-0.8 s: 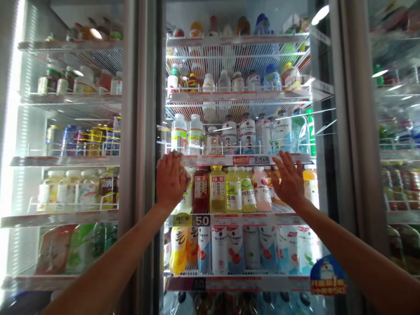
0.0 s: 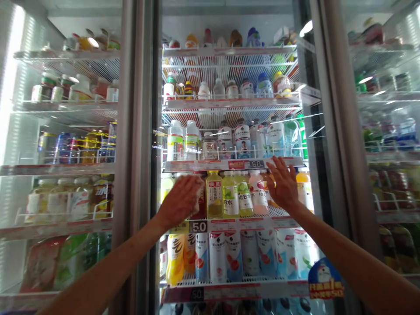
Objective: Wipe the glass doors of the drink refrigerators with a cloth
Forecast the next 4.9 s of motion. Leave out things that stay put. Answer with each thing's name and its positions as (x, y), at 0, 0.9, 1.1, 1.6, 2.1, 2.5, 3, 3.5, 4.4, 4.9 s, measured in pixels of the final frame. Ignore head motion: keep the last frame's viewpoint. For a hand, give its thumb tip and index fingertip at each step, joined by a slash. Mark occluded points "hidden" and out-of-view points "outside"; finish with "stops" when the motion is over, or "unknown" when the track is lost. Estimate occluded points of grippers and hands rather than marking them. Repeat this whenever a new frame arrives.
beige wiping cloth: (196, 186) (206, 152) (220, 156) (208, 138) (205, 133) (223, 136) (236, 161) (209, 148) (202, 159) (201, 181)
left hand: (190, 193)/(198, 178) (208, 165)/(214, 149) (215, 162)/(220, 145) (211, 147)/(216, 131) (209, 138)/(208, 121) (225, 146)/(226, 129) (225, 165)/(236, 150) (210, 161)/(217, 146) (202, 169)/(205, 150) (194, 185)/(203, 169)
right hand: (268, 177)/(266, 161) (262, 164)/(262, 146) stops

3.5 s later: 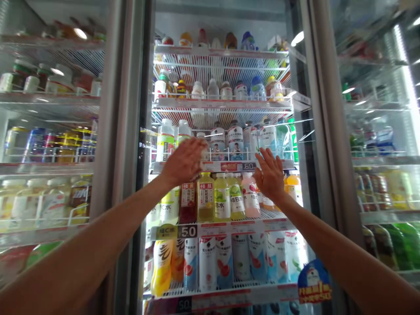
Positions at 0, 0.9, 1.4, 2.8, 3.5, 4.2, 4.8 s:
beige wiping cloth: (200, 150) (193, 161) (191, 184) (248, 133) (212, 125) (232, 140) (277, 156)
left hand: (201, 163)/(208, 147) (193, 171)/(196, 151) (183, 188)/(193, 171) (183, 167)/(176, 146) (183, 168)/(176, 146) (183, 168)/(177, 147) (204, 175)/(198, 154)
right hand: (257, 168)/(255, 152) (257, 168)/(255, 153) (257, 168)/(255, 151) (239, 146)/(238, 131) (212, 138)/(206, 124) (231, 158)/(225, 142) (268, 169)/(267, 153)

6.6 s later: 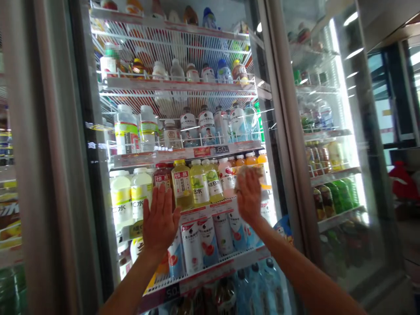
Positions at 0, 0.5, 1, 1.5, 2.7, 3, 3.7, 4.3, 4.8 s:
beige wiping cloth: (249, 175) (261, 185) (264, 191) (269, 203) (231, 237) (272, 229) (221, 236) (200, 243) (183, 221)
left hand: (178, 207)/(170, 190) (179, 207)/(170, 190) (185, 222)/(178, 206) (184, 228)/(178, 213) (192, 250)/(188, 235) (192, 260)/(188, 245) (191, 262)/(187, 246) (161, 276)/(153, 259) (142, 299)/(132, 278)
right hand: (240, 192)/(240, 176) (253, 198)/(256, 184) (255, 204)/(257, 190) (261, 215)/(261, 201) (232, 261)/(222, 248) (263, 245)/(260, 232) (222, 262)/(210, 251) (202, 267)/(188, 259) (184, 261)/(170, 250)

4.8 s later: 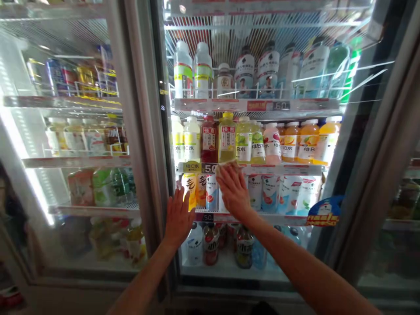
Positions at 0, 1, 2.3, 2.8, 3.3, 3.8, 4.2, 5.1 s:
beige wiping cloth: (227, 169) (178, 203) hidden (202, 162) (246, 204) (245, 182) (231, 166) (191, 153)
left hand: (193, 210)/(189, 194) (175, 226)/(168, 207) unknown
right hand: (225, 198)/(215, 187) (182, 216)/(170, 208) (243, 180)/(239, 165) (247, 179)/(246, 164) (271, 178)/(278, 161) (270, 184)/(277, 169) (269, 186)/(277, 171) (267, 189)/(276, 173)

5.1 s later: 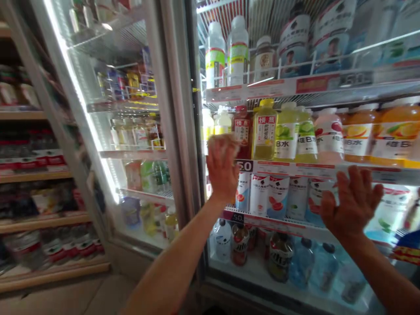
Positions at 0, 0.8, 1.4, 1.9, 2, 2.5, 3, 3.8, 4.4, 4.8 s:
beige wiping cloth: (223, 145) (263, 179) (269, 158) (388, 167) outside outside outside outside (413, 129) outside
left hand: (237, 171)/(236, 151) (245, 186)/(255, 172) (263, 184)/(272, 167) (237, 180)/(233, 162) stops
right hand: (323, 194)/(342, 174) (320, 194)/(339, 171) (286, 187)/(297, 166) (337, 179)/(363, 159) (376, 181)/outside (415, 188)/outside (398, 173)/outside outside (369, 151)/outside (404, 140)/outside

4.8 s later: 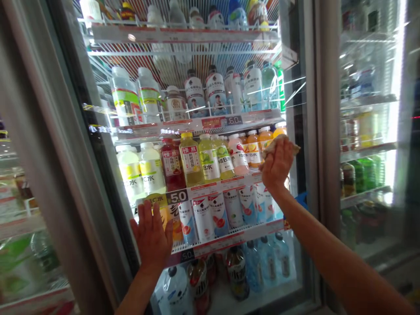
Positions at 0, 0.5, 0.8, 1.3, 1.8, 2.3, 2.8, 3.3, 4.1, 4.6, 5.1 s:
beige wiping cloth: (280, 146) (288, 142) (259, 148) (257, 131) (256, 129) (232, 147) (183, 125) (138, 136) (196, 154) (187, 130) (239, 132)
left hand: (169, 220)/(154, 205) (169, 220)/(154, 205) (163, 216)/(145, 197) (161, 203)/(134, 184) (160, 204)/(133, 186) (160, 204)/(133, 186) (152, 207)/(132, 190) (125, 218)/(102, 197) (190, 165)/(190, 146) (200, 157)/(201, 137) (243, 155)/(245, 138)
right hand: (261, 159)/(273, 140) (271, 151)/(282, 131) (252, 160)/(254, 140) (243, 146)/(246, 123) (248, 142)/(254, 122) (230, 158)/(228, 137) (170, 150)/(161, 128) (136, 162)/(121, 141) (238, 157)/(233, 140) (250, 162)/(249, 143) (290, 165)/(295, 145)

